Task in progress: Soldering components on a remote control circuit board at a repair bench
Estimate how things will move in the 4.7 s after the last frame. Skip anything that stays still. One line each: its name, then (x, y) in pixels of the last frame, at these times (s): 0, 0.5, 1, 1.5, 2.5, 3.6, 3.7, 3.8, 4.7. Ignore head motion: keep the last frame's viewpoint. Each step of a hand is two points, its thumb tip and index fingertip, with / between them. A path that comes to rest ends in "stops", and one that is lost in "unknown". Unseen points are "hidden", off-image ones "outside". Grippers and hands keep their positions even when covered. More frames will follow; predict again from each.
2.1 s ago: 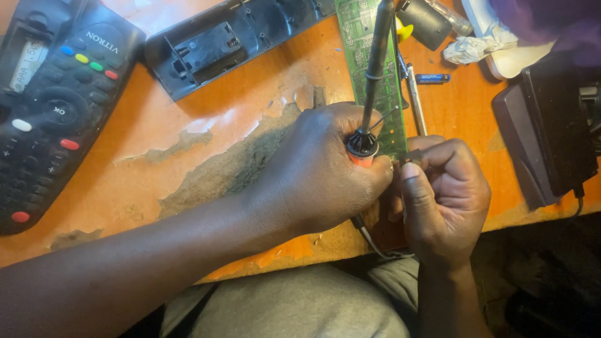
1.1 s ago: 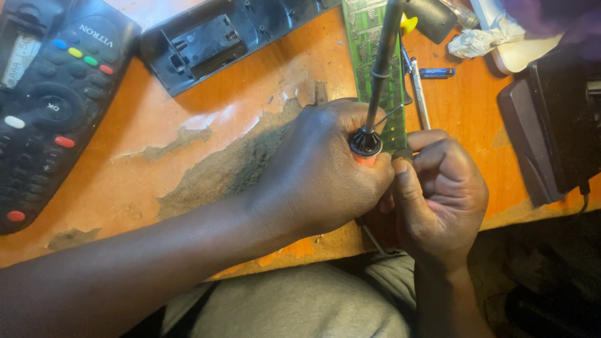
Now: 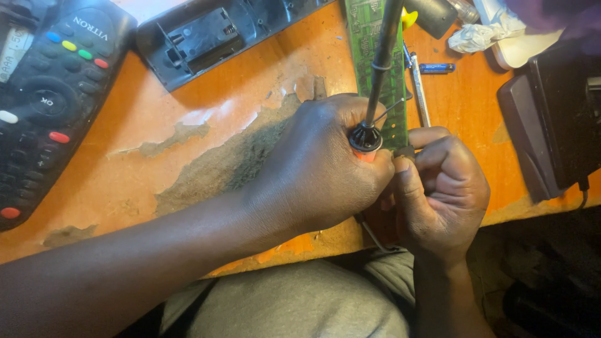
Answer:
left hand: (372, 155)/(357, 160) (371, 155)/(358, 158) (371, 157)/(358, 159) (372, 164)/(372, 176) (374, 164)/(384, 173) (366, 156)/(356, 154) (364, 156)/(353, 152) (365, 154)/(356, 153) (368, 156)/(359, 156)

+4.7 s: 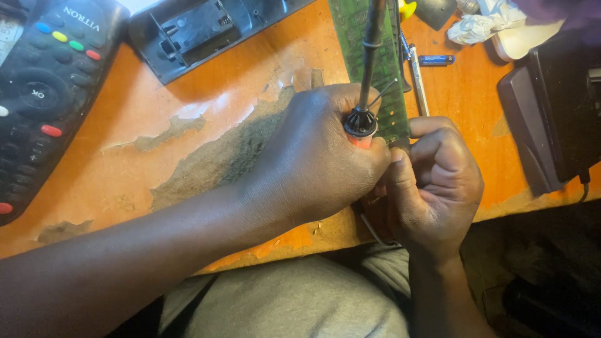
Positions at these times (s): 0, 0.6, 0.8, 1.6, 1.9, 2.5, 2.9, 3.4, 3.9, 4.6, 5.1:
left hand: (365, 148)/(356, 148) (366, 151)/(352, 144) (362, 149)/(351, 147) (364, 151)/(351, 144) (364, 152)/(350, 143) (364, 150)/(347, 141) (364, 150)/(345, 139) (362, 152)/(350, 143) stops

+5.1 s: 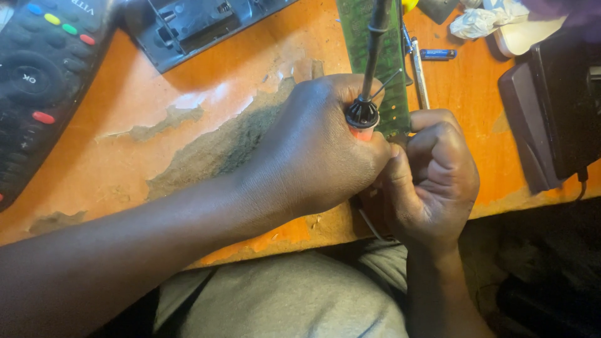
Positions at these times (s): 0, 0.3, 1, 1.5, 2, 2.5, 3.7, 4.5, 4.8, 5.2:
soldering iron: (363, 101) (365, 100) (365, 102) (369, 105) (369, 112) (365, 101) (372, 113) (371, 127) (359, 108) (339, 84)
green circuit board: (377, 45) (375, 46) (377, 48) (378, 50) (378, 51) (367, 38) (351, 28) (307, 240) (291, 226) (313, 202)
flat metal blade: (398, 140) (397, 137) (397, 138) (394, 183) (397, 185) (404, 183) hidden hidden (413, 142) (418, 178)
thin solder wire: (387, 82) (388, 83) (388, 84) (392, 89) (394, 98) (391, 86) (398, 100) (399, 113) (383, 100) (362, 80)
left hand: (368, 145)/(351, 136) (361, 141)/(346, 134) (368, 146)/(348, 133) (372, 146)/(353, 140) (377, 149)/(359, 149) (385, 148)/(384, 164) (388, 154)/(405, 171) (396, 166)/(391, 167) (369, 154)/(356, 154) (374, 136)/(344, 126)
right hand: (395, 145)/(402, 166) (396, 139)/(405, 164) (392, 144)/(402, 165) (400, 141)/(408, 164) (407, 140)/(416, 162) (413, 141)/(424, 154) (426, 137)/(452, 108) (417, 156)/(416, 114) (422, 105)/(423, 85) (424, 135)/(431, 100)

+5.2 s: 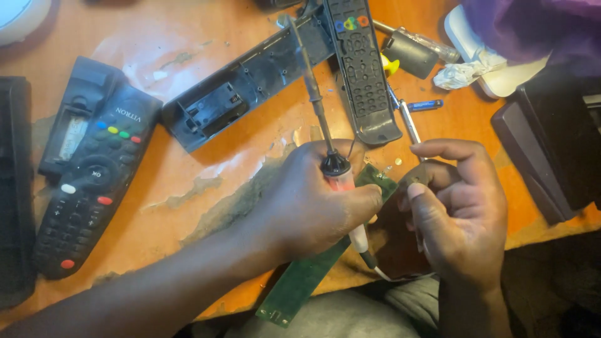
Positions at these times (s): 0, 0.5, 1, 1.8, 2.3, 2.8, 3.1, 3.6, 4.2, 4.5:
soldering iron: (332, 153) (337, 159) (339, 166) (347, 177) (350, 177) (350, 175) (349, 174) (349, 172) (341, 164) (341, 162)
green circuit board: (317, 257) (313, 266) (310, 274) (301, 285) (301, 285) (301, 285) (299, 286) (301, 284) (307, 277) (304, 275)
flat metal blade: (416, 225) (399, 240) (393, 236) (384, 237) (380, 239) (378, 240) (376, 241) (376, 239) (393, 217) (396, 198)
thin solder wire: (351, 148) (358, 152) (360, 158) (366, 166) (368, 166) (369, 164) (367, 164) (368, 160) (359, 156) (359, 154)
left hand: (368, 193)/(339, 190) (371, 197)/(340, 191) (373, 196)/(348, 196) (370, 197)/(343, 202) (365, 199)/(344, 203) (364, 201)/(355, 204) (365, 199)/(355, 202) (369, 198)/(354, 204) (369, 198)/(353, 199) (368, 192)/(367, 192)
right hand: (417, 186)/(420, 154) (409, 193)/(405, 175) (393, 189)/(398, 178) (385, 187)/(395, 173) (384, 186)/(395, 173) (385, 182)/(395, 173) (385, 187)/(393, 174) (386, 184)/(395, 174) (411, 177)/(406, 168) (393, 208)/(392, 155)

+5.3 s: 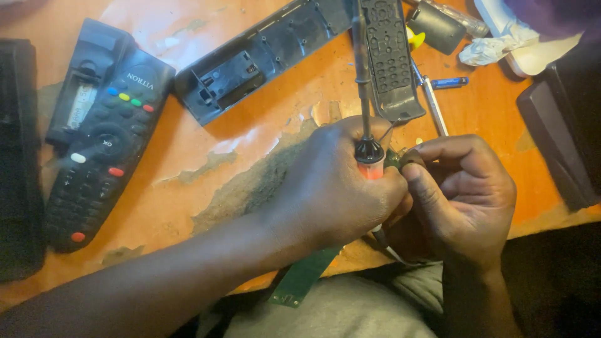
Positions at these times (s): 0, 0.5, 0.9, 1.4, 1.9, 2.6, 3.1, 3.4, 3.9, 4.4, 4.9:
left hand: (395, 179)/(385, 183) (390, 175)/(372, 176) (388, 174)/(388, 173) (387, 173)/(384, 173) (389, 175)/(387, 169) (389, 175)/(379, 176) (387, 176)/(377, 177) (389, 176)/(377, 178) (384, 179)/(369, 177) stops
right hand: (409, 167)/(419, 157) (402, 167)/(410, 159) (406, 165)/(406, 164) (403, 164)/(405, 164) (403, 168)/(407, 164) (407, 169)/(415, 161) (404, 171)/(410, 164) (406, 167)/(410, 165) (408, 166)/(413, 166) (405, 169)/(411, 168) (409, 167)/(416, 163)

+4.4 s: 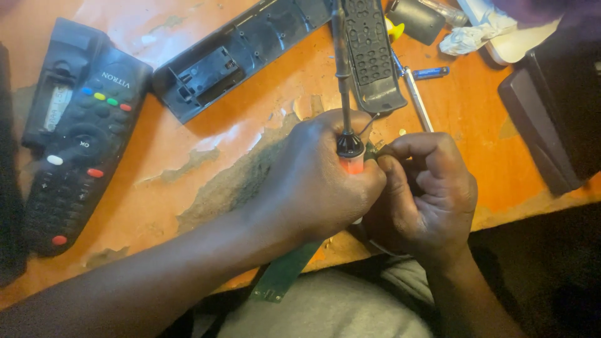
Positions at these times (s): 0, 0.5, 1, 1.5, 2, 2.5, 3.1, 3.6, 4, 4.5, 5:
left hand: (370, 165)/(352, 166) (367, 168)/(349, 167) (364, 171)/(346, 170) (367, 171)/(355, 170) (368, 167)/(351, 168) (369, 168)/(361, 165) (370, 167)/(368, 158) (374, 167)/(358, 167) (369, 170)/(351, 169) stops

